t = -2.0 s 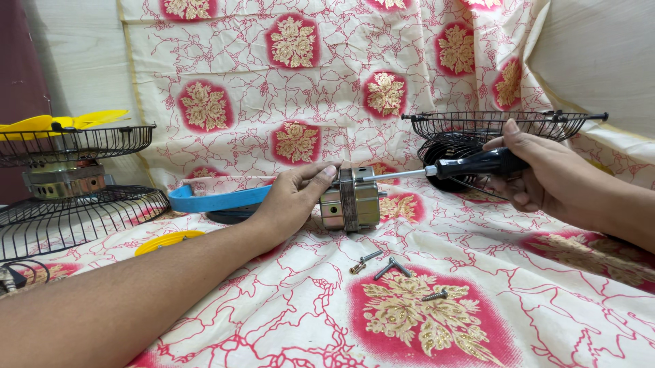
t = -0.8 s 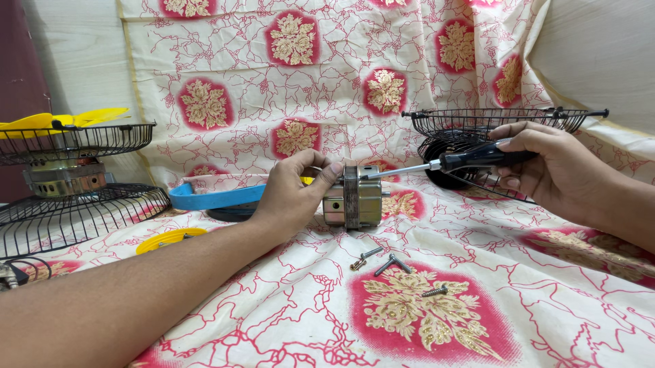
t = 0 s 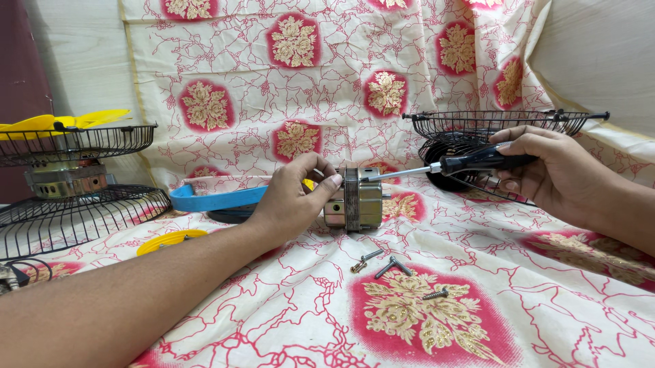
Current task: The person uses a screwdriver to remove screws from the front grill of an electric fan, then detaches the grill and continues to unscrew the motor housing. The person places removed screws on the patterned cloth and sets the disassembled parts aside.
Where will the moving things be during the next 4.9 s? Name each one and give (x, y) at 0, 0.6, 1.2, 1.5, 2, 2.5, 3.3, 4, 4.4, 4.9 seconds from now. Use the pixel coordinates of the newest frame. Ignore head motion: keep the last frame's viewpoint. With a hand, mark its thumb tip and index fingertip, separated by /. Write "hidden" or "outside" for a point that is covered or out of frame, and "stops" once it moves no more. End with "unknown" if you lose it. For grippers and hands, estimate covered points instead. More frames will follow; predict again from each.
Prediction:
black-handled screwdriver: (452, 165) (453, 165) (453, 166) (453, 166) (454, 165) (454, 166) (474, 159) (482, 162) (476, 174) (465, 186)
long silver motor bolt: hidden hidden hidden hidden hidden hidden (371, 181) hidden hidden (369, 198)
left hand: (337, 180)/(330, 178) (336, 173)/(325, 175) (337, 178)/(329, 174) (339, 171)/(328, 174) (337, 178)/(329, 175) (332, 173)/(325, 172) (341, 173)/(334, 167) (382, 219)/(387, 215) (386, 216)/(390, 221) (362, 186)/(369, 191)
right hand: (510, 147)/(498, 141) (510, 148)/(497, 143) (511, 148)/(498, 144) (510, 149)/(498, 144) (509, 149)/(498, 144) (511, 149)/(499, 144) (533, 134)/(525, 136) (542, 133)/(532, 134) (530, 142)/(521, 140) (513, 151)/(508, 153)

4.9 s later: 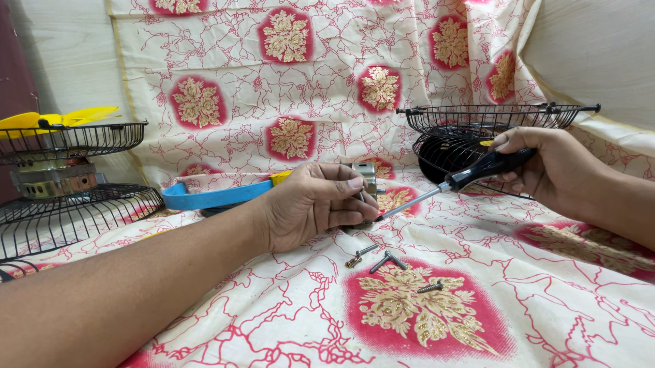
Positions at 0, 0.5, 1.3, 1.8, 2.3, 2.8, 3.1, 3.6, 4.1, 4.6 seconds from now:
black-handled screwdriver: (458, 180) (425, 221) stops
long silver motor bolt: (362, 194) (373, 178) (393, 208) (396, 187) (397, 189) (395, 201) (395, 200) (405, 214) (400, 209) (399, 207)
left hand: (354, 182)/(362, 187) (361, 175)/(372, 178) (385, 204)/(403, 208) (377, 191)/(388, 194) (376, 193)/(384, 187) (380, 200)/(390, 195) (379, 201)/(386, 193) (394, 222)/(399, 202) (393, 217)/(392, 194) (392, 213)/(391, 194)
right hand: (505, 144)/(500, 146) (460, 211)/(451, 201) (399, 210)/(398, 218) (423, 181)/(414, 174) (427, 181)/(422, 174) (419, 189)/(411, 183) (417, 190)/(406, 185) (408, 195)/(398, 196) (406, 198)/(415, 214) (410, 203)/(414, 212)

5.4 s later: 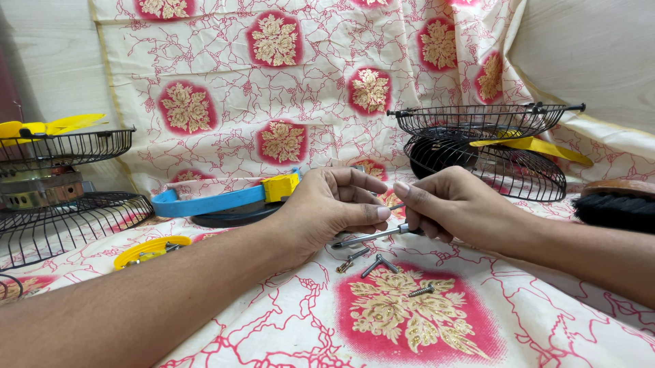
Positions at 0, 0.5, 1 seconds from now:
right hand: (397, 193)/(409, 223) (394, 203)/(397, 212) (401, 200)/(405, 222)

